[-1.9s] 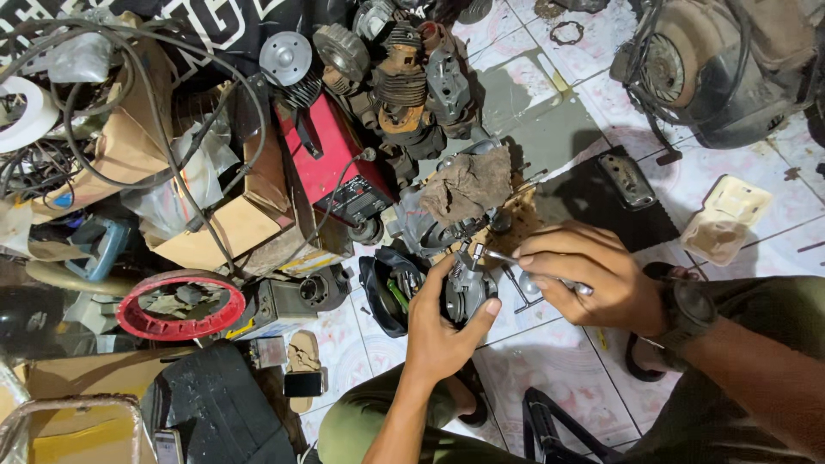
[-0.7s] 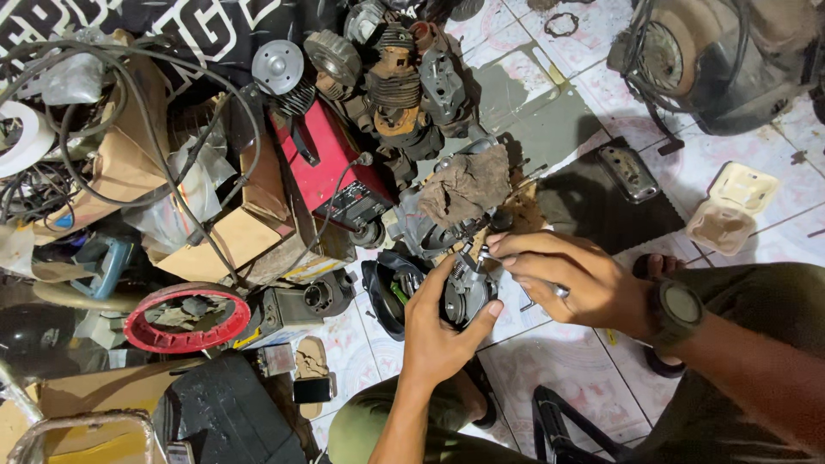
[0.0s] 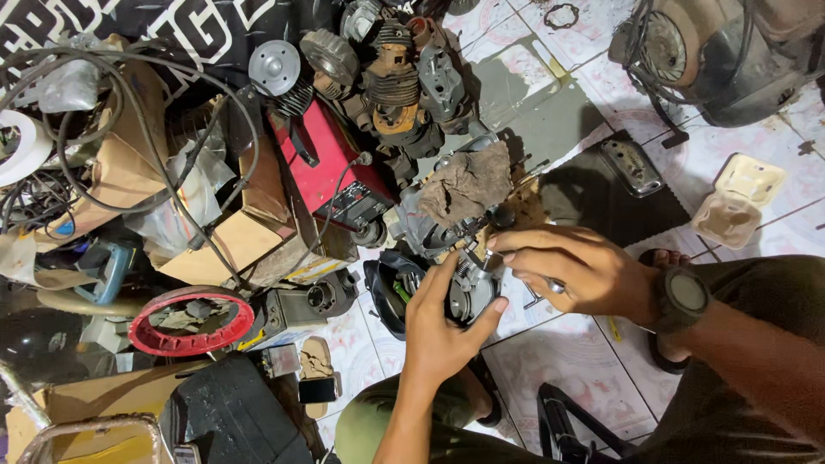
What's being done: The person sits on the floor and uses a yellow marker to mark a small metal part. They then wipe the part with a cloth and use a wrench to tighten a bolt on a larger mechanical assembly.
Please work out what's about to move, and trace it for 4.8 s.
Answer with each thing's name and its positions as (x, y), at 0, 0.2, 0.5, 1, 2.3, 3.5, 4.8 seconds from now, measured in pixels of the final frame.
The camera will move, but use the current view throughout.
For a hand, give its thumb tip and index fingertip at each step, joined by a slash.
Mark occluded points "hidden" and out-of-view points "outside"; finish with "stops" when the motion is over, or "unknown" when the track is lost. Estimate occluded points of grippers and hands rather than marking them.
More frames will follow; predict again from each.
silver wrench: (526, 268) (527, 260) (515, 238) (515, 244) (526, 278) (529, 262) (520, 237)
round grey metal assembly with spring: (469, 290) (469, 289) (476, 292) (474, 292) (462, 289) (462, 290) (432, 278)
left hand: (501, 302)/(460, 250) (497, 298)/(464, 249) (504, 305)/(477, 258) (504, 304)/(471, 249) (479, 300)/(460, 258) (493, 303)/(448, 256) (462, 300)/(407, 267)
right hand: (520, 273)/(508, 258) (516, 268)/(503, 253) (510, 252)/(499, 229) (510, 219)/(503, 226) (516, 283)/(499, 270) (512, 264)/(503, 256) (519, 220)/(509, 246)

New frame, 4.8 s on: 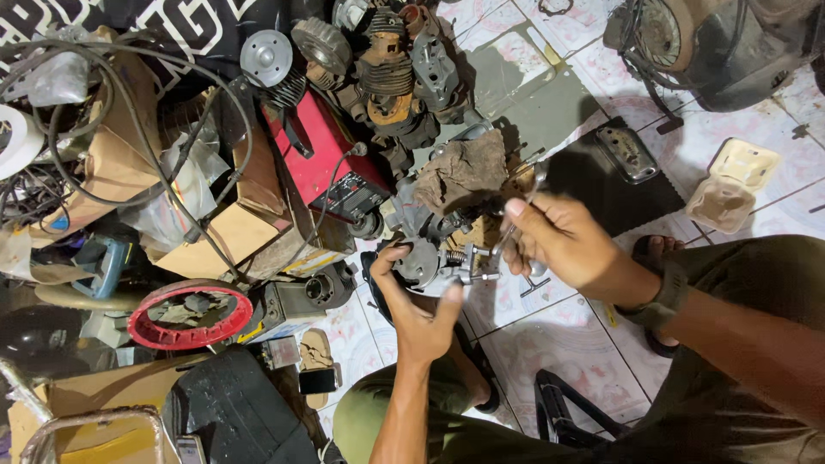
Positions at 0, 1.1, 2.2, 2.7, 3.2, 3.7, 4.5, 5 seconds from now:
silver wrench: (516, 222) (501, 291) (526, 289) (523, 261) (537, 221) (514, 291) (539, 225) (518, 288)
round grey metal assembly with spring: (428, 264) (411, 260) (410, 252) (414, 255) stops
left hand: (458, 286)/(404, 254) (442, 269)/(373, 242) (439, 270)/(364, 232) (444, 275)/(364, 233) stops
right hand: (515, 205)/(504, 231) (480, 303)/(488, 285) (500, 296)/(492, 281) (504, 269)/(490, 262) (524, 228)/(530, 256) (489, 301)/(487, 282) (521, 226)/(506, 230) (495, 294)/(490, 279)

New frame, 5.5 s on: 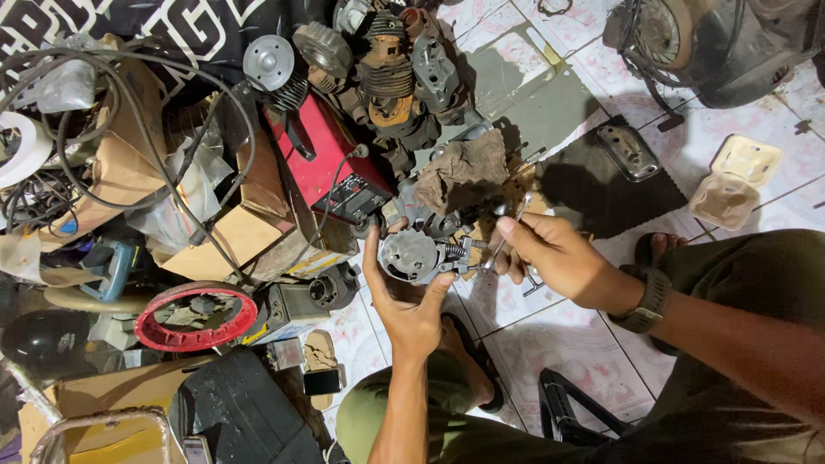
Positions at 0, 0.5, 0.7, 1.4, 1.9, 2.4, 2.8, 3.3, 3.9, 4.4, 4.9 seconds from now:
silver wrench: (509, 228) (519, 290) (514, 291) (527, 213) (516, 292) (509, 229) (545, 221) (521, 276) (512, 226) (519, 286) (515, 227)
right hand: (505, 222)/(493, 249) (493, 294)/(485, 279) (489, 297)/(486, 279) (520, 207)/(502, 230) (493, 301)/(486, 281) (509, 219)/(493, 247) (524, 224)/(511, 226) (500, 284)/(491, 269) (516, 211)/(493, 241) (501, 289)/(487, 275) (512, 220)/(498, 247)

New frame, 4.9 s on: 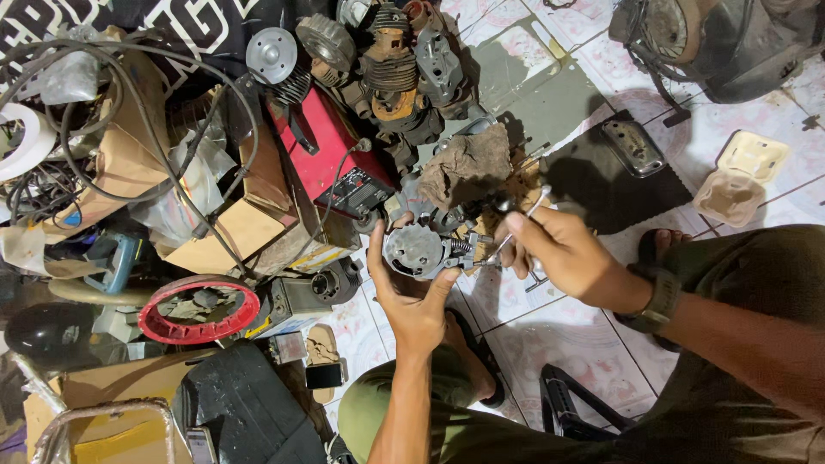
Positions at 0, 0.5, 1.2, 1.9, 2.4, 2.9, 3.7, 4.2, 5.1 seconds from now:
silver wrench: (518, 224) (551, 236) (531, 231) (532, 265) (528, 264) (512, 230) (526, 265) (519, 221) (520, 290)
right hand: (515, 217)/(500, 244) (520, 240)/(506, 236) (518, 233)/(501, 243) (510, 268)/(497, 257) (509, 270)/(492, 259) (513, 220)/(505, 250) (507, 273)/(492, 256) (513, 219)/(500, 244) (494, 284)/(493, 275)

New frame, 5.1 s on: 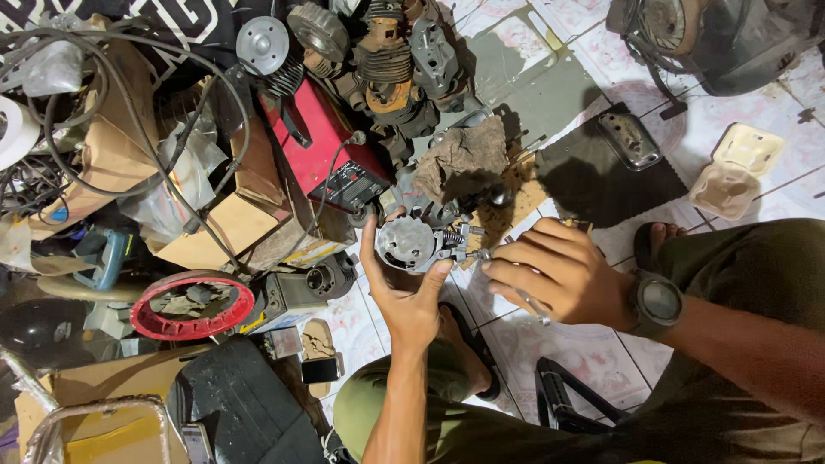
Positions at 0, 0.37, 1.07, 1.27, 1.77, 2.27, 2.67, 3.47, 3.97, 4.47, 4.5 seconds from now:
silver wrench: (516, 289) (522, 271) (531, 245) (520, 220) (534, 259) (522, 268) (517, 220) (522, 278) (522, 214) (522, 283) (521, 284)
right hand: (489, 283)/(488, 273) (494, 271)/(487, 258) (509, 241)/(495, 232) (511, 216)/(501, 231) (507, 260)/(500, 253) (504, 271)/(496, 261) (516, 212)/(498, 236) (498, 277)/(491, 268) (519, 200)/(514, 230) (499, 282)/(490, 272) (497, 283)/(490, 272)

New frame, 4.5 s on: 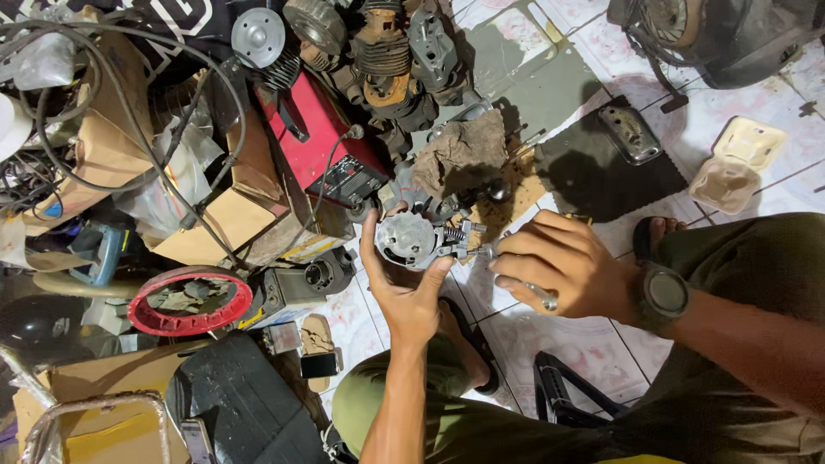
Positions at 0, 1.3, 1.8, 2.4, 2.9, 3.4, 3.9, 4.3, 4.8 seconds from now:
silver wrench: (522, 281) (519, 282) (523, 214) (522, 284) (520, 216) (529, 275) (520, 216) (560, 213) (531, 253)
right hand: (498, 280)/(491, 268) (495, 282)/(490, 268) (519, 203)/(499, 229) (496, 282)/(490, 268) (515, 208)/(496, 240) (505, 277)/(495, 262) (517, 208)/(496, 237) (536, 211)/(519, 218) (505, 256)/(493, 251)

